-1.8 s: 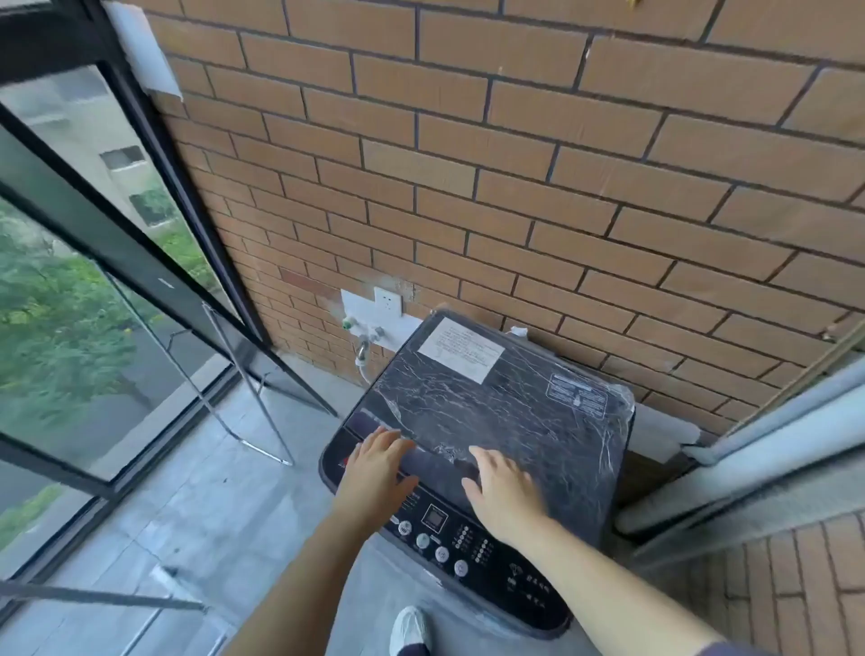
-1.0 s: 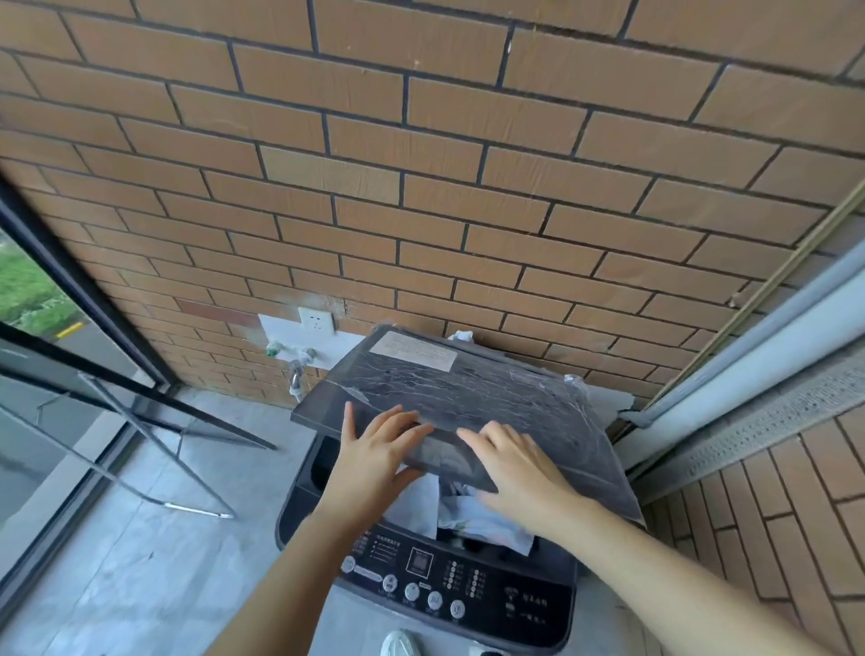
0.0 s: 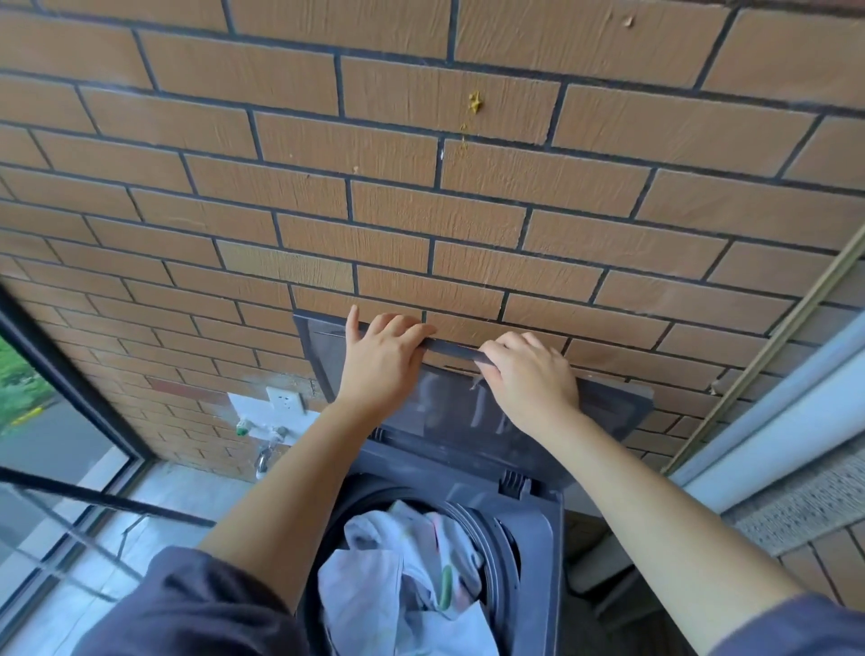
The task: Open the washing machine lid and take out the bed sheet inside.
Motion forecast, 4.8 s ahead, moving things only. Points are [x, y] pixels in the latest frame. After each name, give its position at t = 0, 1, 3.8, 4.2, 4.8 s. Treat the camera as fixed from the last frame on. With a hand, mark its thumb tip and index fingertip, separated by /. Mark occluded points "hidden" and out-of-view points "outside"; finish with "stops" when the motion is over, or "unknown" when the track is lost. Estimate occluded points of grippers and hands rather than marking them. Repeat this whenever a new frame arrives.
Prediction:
dark translucent washing machine lid: [462, 403] [476, 374] [457, 403] stops
floral bed sheet: [403, 582] [403, 582] [396, 578] [404, 573] [402, 488]
left hand: [418, 342]/[429, 332] [438, 304]/[439, 299] [323, 549]/[340, 520] [409, 565]/[400, 550] [366, 452]/[371, 423]
right hand: [482, 358]/[489, 359] [492, 311]/[499, 323] unknown

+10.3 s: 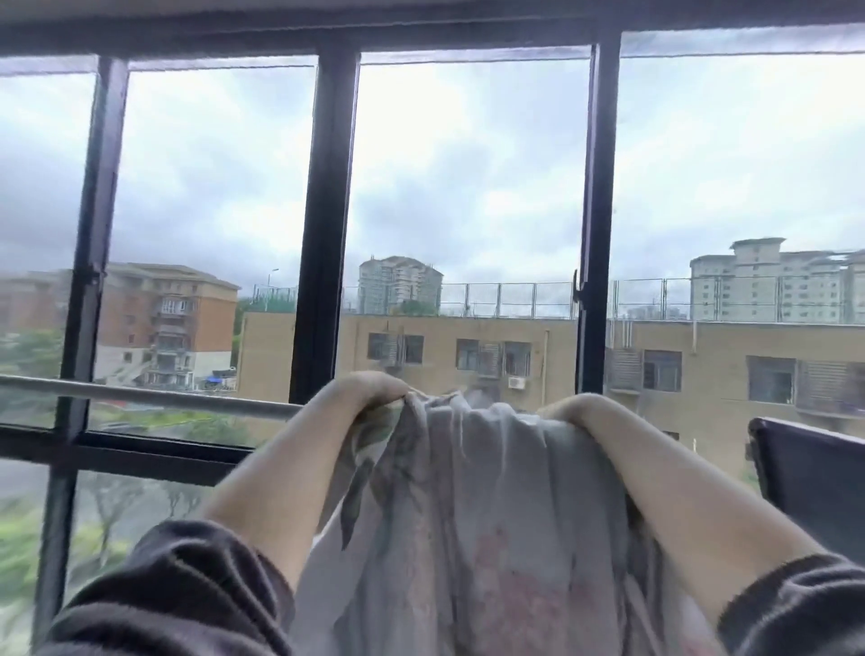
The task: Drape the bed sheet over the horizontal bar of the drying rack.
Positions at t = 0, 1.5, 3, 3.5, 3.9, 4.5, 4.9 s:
floral bed sheet: [480, 534] outside outside outside outside [396, 631] [395, 645]
left hand: [412, 406]/[404, 416] outside outside outside outside outside outside
right hand: [526, 435]/[527, 440] outside outside outside outside outside outside

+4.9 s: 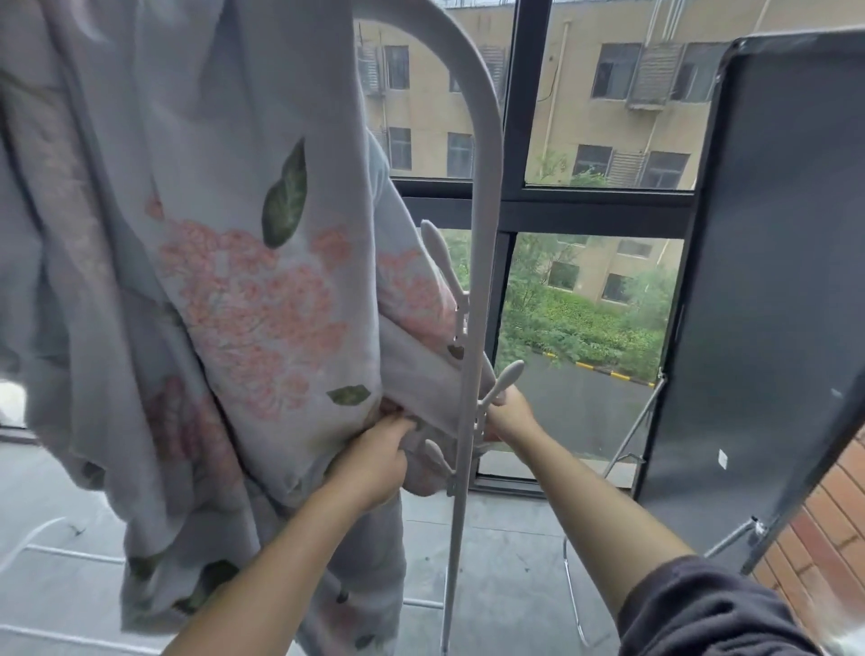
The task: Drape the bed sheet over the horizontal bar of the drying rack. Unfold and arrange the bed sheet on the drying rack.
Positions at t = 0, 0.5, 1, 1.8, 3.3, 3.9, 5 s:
floral bed sheet: [236, 318] [189, 340] [15, 472] [113, 301] [129, 262] [127, 267] [23, 244]
left hand: [394, 443]/[419, 415] [383, 478]/[409, 449] [25, 392]/[16, 372] outside outside outside outside
right hand: [478, 401]/[476, 396] [463, 444]/[471, 418] [201, 409]/[220, 353] outside outside outside/[218, 23] outside

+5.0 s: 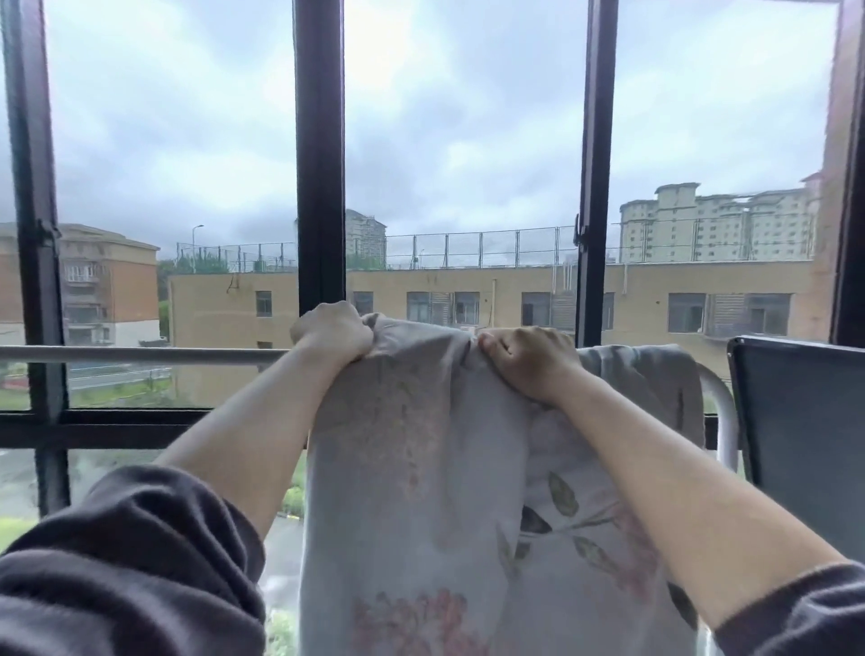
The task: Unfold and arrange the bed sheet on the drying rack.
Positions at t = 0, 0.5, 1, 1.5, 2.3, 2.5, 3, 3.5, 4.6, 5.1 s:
floral bed sheet: [480, 494] [494, 535] [478, 519] [483, 498] [509, 514] [513, 510] [505, 515] [491, 519] [440, 509] [486, 473]
left hand: [363, 320]/[345, 329] [321, 384]/[328, 383] [372, 305]/[382, 315] [410, 316]/[406, 342] [426, 507]/[420, 490] [376, 517]/[382, 515] [418, 480]/[414, 442] [404, 446]/[401, 446] [446, 371]/[421, 403] [417, 312]/[430, 328]
right hand: [483, 330]/[482, 341] [453, 334]/[458, 353] [454, 332]/[445, 341] [479, 312]/[470, 326] [512, 317]/[513, 333] [514, 318]/[514, 336] [512, 318]/[506, 303] [438, 398]/[440, 376] [471, 324]/[483, 326] [473, 301]/[495, 311]

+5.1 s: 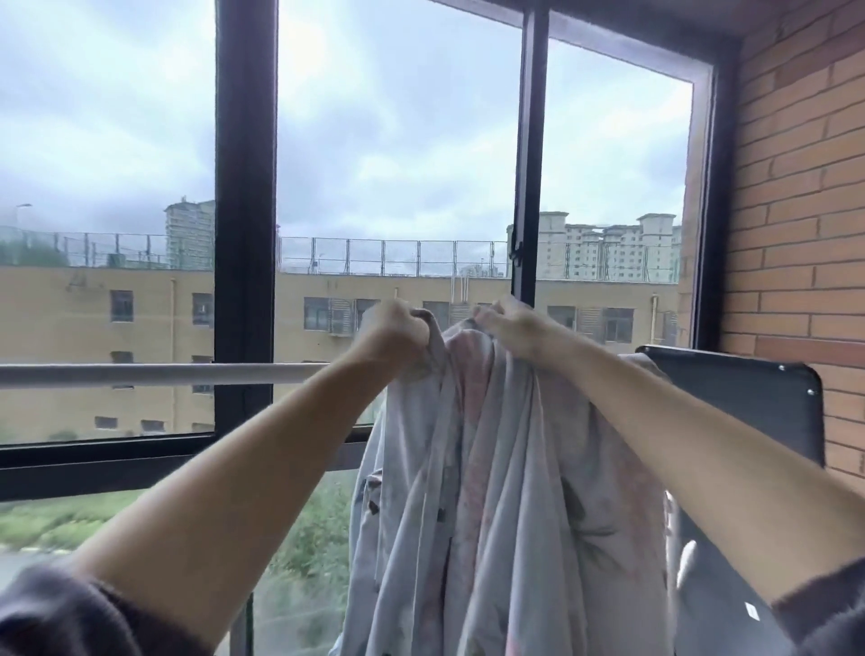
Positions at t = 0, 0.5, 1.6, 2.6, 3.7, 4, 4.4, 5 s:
floral bed sheet: [507, 494] [532, 509] [545, 516] [496, 504] [495, 500] [495, 502] [507, 505] [457, 462]
left hand: [409, 322]/[422, 339] [454, 353]/[447, 355] [493, 376]/[460, 370] [382, 322]/[368, 340] [334, 335]/[314, 348] [313, 328]/[297, 332] [557, 364]/[539, 356] [367, 263]/[359, 275]
right hand: [471, 312]/[485, 322] [501, 299]/[496, 313] [515, 328]/[515, 327] [499, 331]/[481, 331] [581, 305]/[576, 311] [567, 337]/[568, 350] [564, 354]/[581, 343] [593, 299]/[579, 298]

